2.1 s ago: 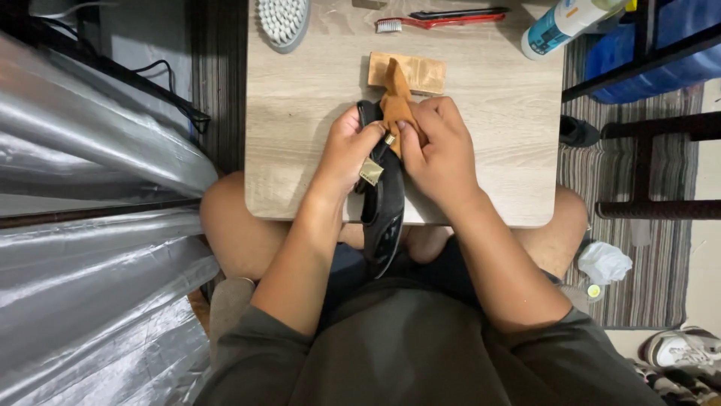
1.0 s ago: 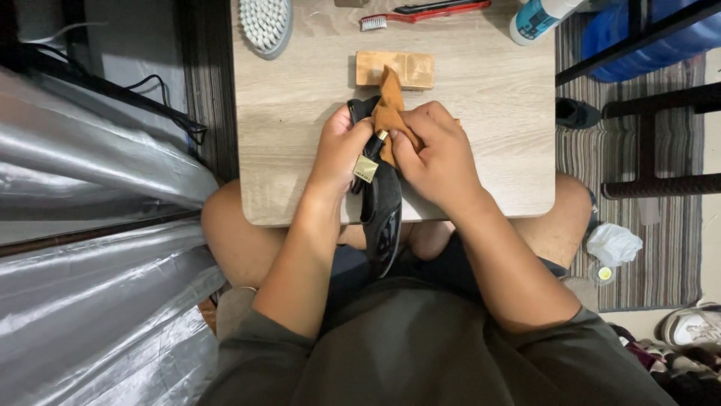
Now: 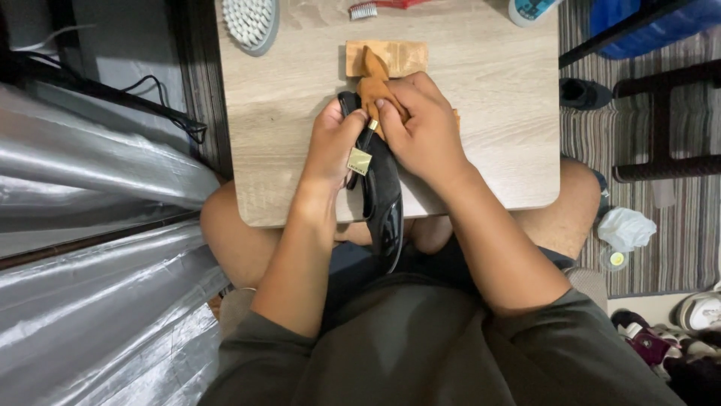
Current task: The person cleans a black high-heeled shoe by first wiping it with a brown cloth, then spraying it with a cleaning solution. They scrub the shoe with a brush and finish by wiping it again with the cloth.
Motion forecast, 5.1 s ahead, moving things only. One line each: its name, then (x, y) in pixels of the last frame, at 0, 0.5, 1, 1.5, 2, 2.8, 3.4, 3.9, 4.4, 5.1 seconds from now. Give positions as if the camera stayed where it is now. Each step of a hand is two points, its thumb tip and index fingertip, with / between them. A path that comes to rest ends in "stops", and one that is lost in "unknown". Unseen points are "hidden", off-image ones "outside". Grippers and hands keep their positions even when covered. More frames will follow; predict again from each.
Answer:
black shoe with gold buckle: (380, 180) (379, 180) (379, 180) (379, 179) (380, 179) (373, 174) (372, 183) (365, 183) (347, 186) (356, 188)
orange-brown cloth: (377, 90) (378, 106) (396, 98) (390, 89) (389, 96) (531, 109) (537, 127) stops
wooden block brush: (386, 59) (386, 59) (386, 59) (386, 59) (386, 59) (386, 59) (386, 59) (420, 86) (428, 115) (434, 119)
spray bottle with blue label: (532, 9) (532, 9) (532, 9) (532, 9) (532, 9) (532, 9) (532, 9) (532, 9) (532, 9) outside
left hand: (364, 110)/(369, 104) (369, 108)/(371, 101) (375, 110)/(377, 101) (370, 106)/(376, 99) (375, 111)/(378, 103) (364, 117)/(367, 107) (367, 120)/(371, 112) (360, 124)/(359, 117) (353, 127)/(354, 114) (360, 137)/(362, 125)
right hand: (385, 103)/(377, 97) (390, 125)/(387, 119) (396, 116)/(389, 106) (392, 100)/(386, 99) (387, 111)/(387, 102) (523, 111)/(540, 91) (408, 103)/(413, 37) (432, 112)/(430, 55) (463, 103)/(455, 97) outside

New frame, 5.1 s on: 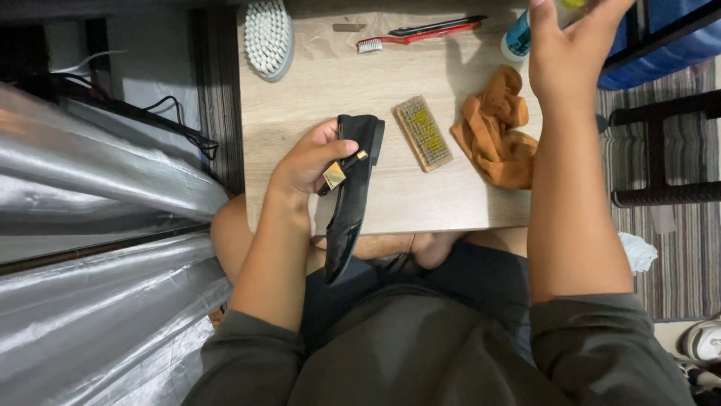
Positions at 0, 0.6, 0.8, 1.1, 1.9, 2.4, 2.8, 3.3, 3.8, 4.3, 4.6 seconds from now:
wooden block brush: (422, 133) (422, 133) (422, 133) (422, 133) (422, 133) (422, 133) (422, 133) (422, 133) (393, 134) (389, 149) (393, 131)
spray bottle with blue label: (532, 25) (496, 170) (446, 210) (439, 211) (438, 199) (513, 67) (482, 62) (446, 56) stops
right hand: outside (484, 171)/(467, 117) (423, 186)/(406, 168) (415, 176)/(395, 165) (416, 160)/(397, 153) (558, 28)/(585, 9) unknown

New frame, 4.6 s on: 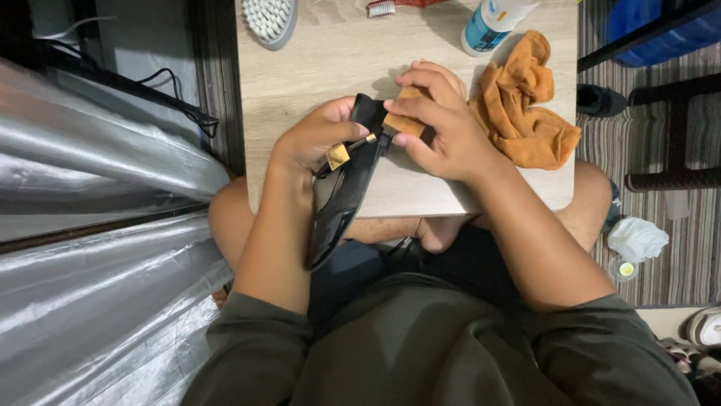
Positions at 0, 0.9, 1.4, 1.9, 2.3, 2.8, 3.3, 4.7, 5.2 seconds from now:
black shoe with gold buckle: (350, 179) (348, 186) (347, 187) (347, 187) (349, 187) (348, 188) (345, 187) (354, 187) (419, 171)
wooden block brush: (411, 111) (412, 118) (408, 118) (401, 124) (413, 116) (402, 135) (389, 166) (433, 118) (517, 172)
left hand: (370, 132)/(380, 119) (368, 143)/(375, 131) (366, 144)/(371, 133) (366, 145)/(373, 132) (369, 143)/(375, 131) (366, 143)/(373, 130) (367, 142)/(372, 129) (366, 155)/(378, 132) (424, 173)/(441, 163)
right hand: (396, 140)/(386, 112) (395, 138)/(389, 104) (392, 144)/(382, 111) (384, 160)/(376, 123) (394, 145)/(389, 113) (372, 177)/(371, 138) (362, 213)/(376, 177) (424, 133)/(419, 95) (538, 250)/(492, 127)

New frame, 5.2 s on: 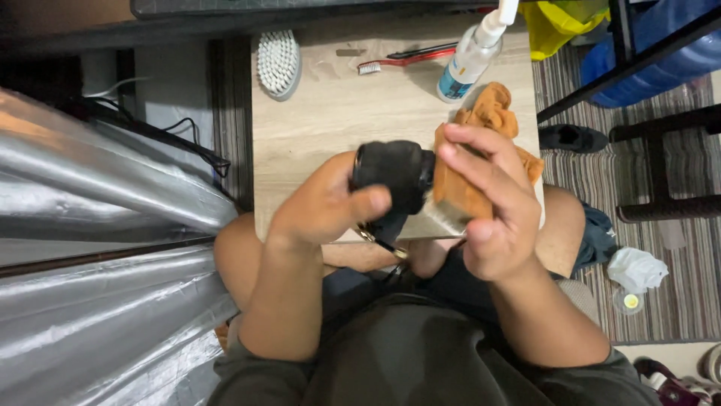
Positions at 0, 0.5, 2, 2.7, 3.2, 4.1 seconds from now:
black shoe with gold buckle: (390, 186) (390, 191) (392, 199) (393, 195) (395, 162) (403, 155)
wooden block brush: (460, 180) (460, 160) (436, 220) (447, 182) (438, 169) (407, 186)
left hand: (393, 187)/(408, 180) (402, 205)/(404, 208) (401, 197)/(380, 223) (380, 223)/(371, 223) (349, 186)/(352, 194) (368, 182)/(362, 195)
right hand: (475, 238)/(442, 149) (469, 216)/(446, 143) (448, 266)/(428, 191) (444, 199)/(445, 157) (419, 198)/(437, 154) (378, 228)/(394, 187)

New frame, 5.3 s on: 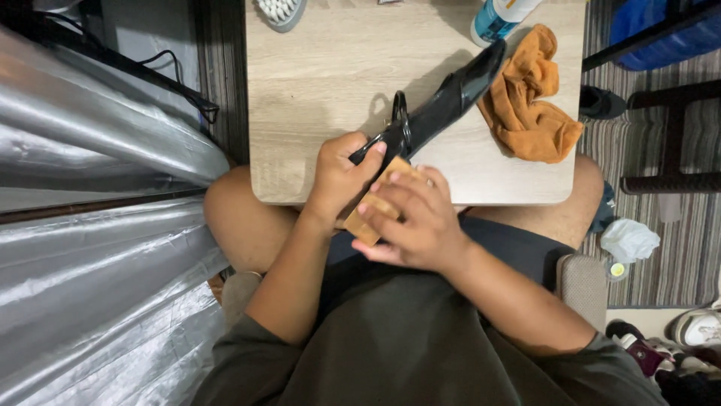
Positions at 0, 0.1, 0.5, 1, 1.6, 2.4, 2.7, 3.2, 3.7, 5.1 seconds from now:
black shoe with gold buckle: (419, 122) (419, 119) (418, 121) (419, 117) (418, 116) (419, 110) (419, 113) (419, 108) (422, 112) (425, 102)
wooden block brush: (381, 203) (400, 178) (380, 205) (388, 192) (384, 192) (423, 149) (395, 184) (448, 129) (460, 128) (444, 144)
left hand: (380, 144)/(365, 165) (378, 143)/(365, 164) (377, 141)/(363, 163) (377, 140)/(364, 162) (373, 137)/(360, 159) (372, 137)/(361, 157) (375, 140)/(361, 158) (373, 138)/(362, 158) (404, 150)/(381, 153) (408, 136)/(384, 127)
right hand: (355, 239)/(363, 212) (371, 212)/(385, 185) (354, 238)/(361, 217) (357, 227)/(366, 204) (354, 228)/(364, 203) (384, 189)/(402, 159) (365, 223)/(377, 195) (414, 163)/(435, 130) (419, 160)/(445, 127) (418, 171)/(449, 113)

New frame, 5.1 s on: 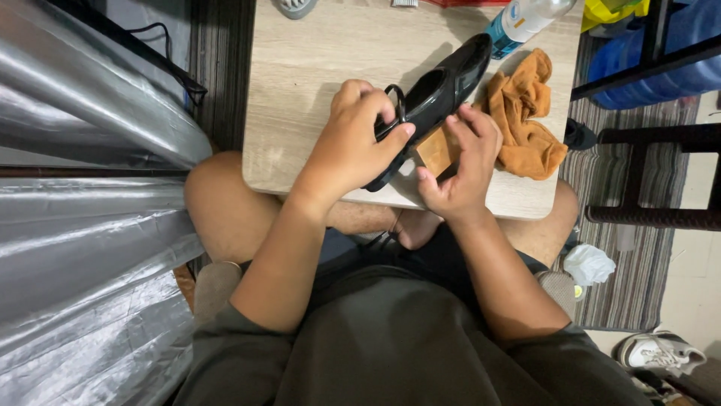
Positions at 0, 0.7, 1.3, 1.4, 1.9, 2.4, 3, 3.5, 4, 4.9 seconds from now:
black shoe with gold buckle: (428, 104) (405, 119) (393, 125) (389, 122) (386, 120) (388, 120) (392, 119) (393, 125) (393, 122) (383, 106)
wooden block brush: (442, 147) (432, 148) (419, 157) (421, 155) (417, 133) (410, 140) (441, 122) (461, 115) (401, 155) (476, 110)
left hand: (408, 135)/(385, 123) (400, 127)/(407, 95) (381, 135)/(400, 89) (379, 131)/(398, 88) (377, 125)/(396, 84) (378, 128)/(404, 93) (383, 135)/(409, 92) (384, 135)/(417, 101) (382, 127)/(409, 99) (380, 108)/(401, 79)
right hand: (415, 170)/(449, 117) (406, 186)/(443, 125) (403, 195)/(428, 135) (413, 191)/(428, 136) (381, 182)/(410, 130) (379, 182)/(394, 144) (404, 162)/(415, 128) (423, 158)/(439, 113) (367, 192)/(384, 151) (447, 133)/(469, 100)

